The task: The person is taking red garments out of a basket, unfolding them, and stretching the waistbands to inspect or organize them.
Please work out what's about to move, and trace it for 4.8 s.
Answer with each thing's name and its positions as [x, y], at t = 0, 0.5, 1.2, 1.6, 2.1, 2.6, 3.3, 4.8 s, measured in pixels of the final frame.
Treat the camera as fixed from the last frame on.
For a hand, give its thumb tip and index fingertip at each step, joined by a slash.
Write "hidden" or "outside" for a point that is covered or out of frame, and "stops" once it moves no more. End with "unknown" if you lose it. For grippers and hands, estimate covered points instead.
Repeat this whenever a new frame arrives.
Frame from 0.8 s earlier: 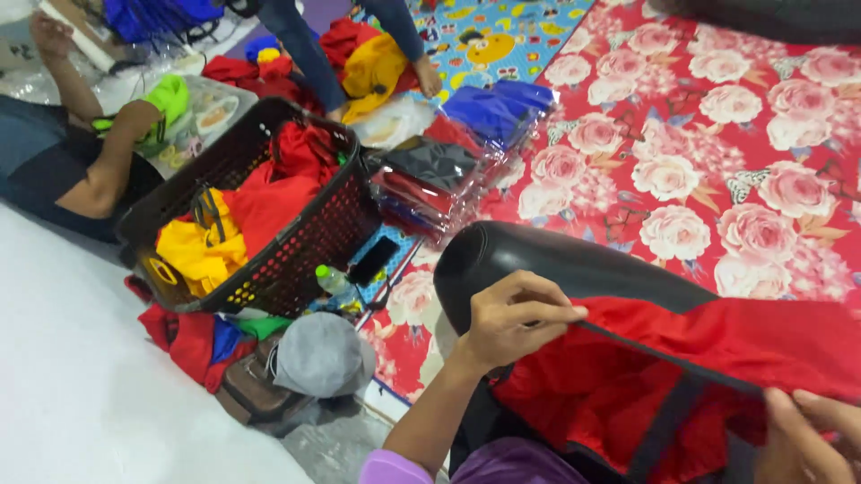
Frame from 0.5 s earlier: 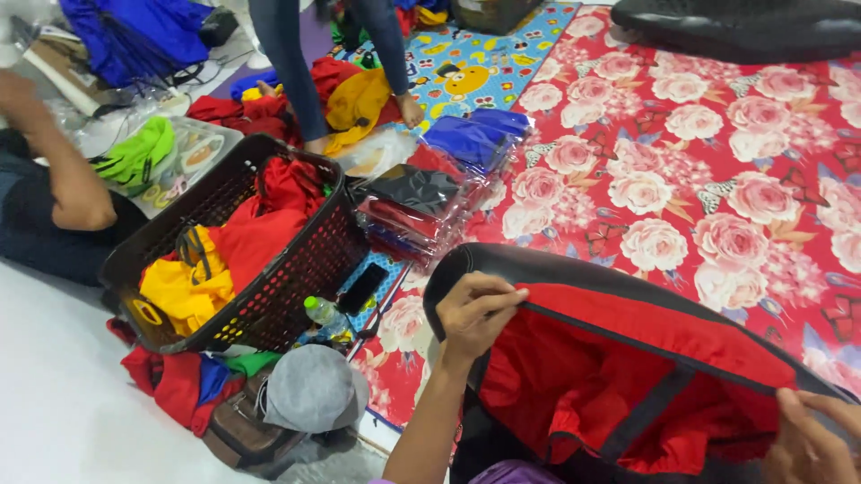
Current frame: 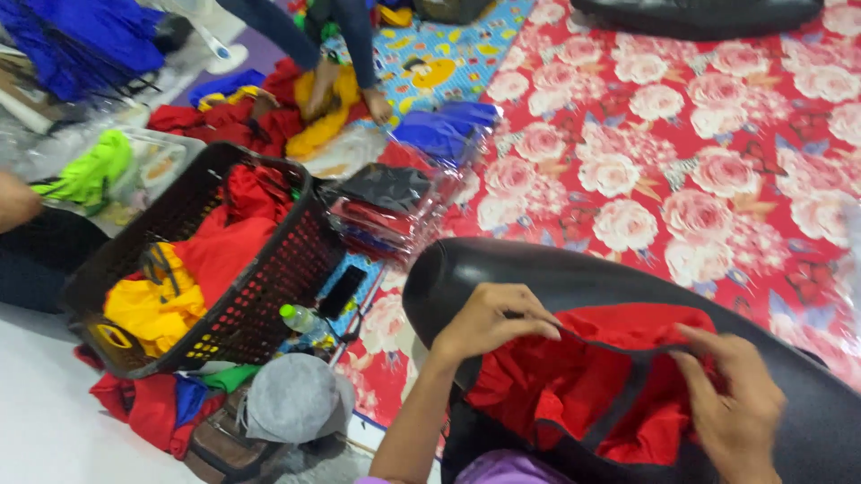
red garment with black elastic trim: [599, 383] [579, 361] [634, 351] [664, 344] [648, 355] [621, 370] [639, 364] [662, 377]
left hand: [549, 329]/[555, 323] [526, 275]/[521, 294] [625, 327]/[635, 329] [595, 315]/[594, 330] [568, 304]/[568, 320] [561, 315]/[558, 337] [568, 320]/[596, 330] [562, 313]/[568, 326]
right hand: [677, 353]/[682, 342] [689, 329]/[679, 326] [670, 335]/[667, 337] [747, 369]/[734, 372] [785, 385]/[781, 392] [739, 389]/[724, 408] [713, 385]/[723, 385] [811, 414]/[807, 426]

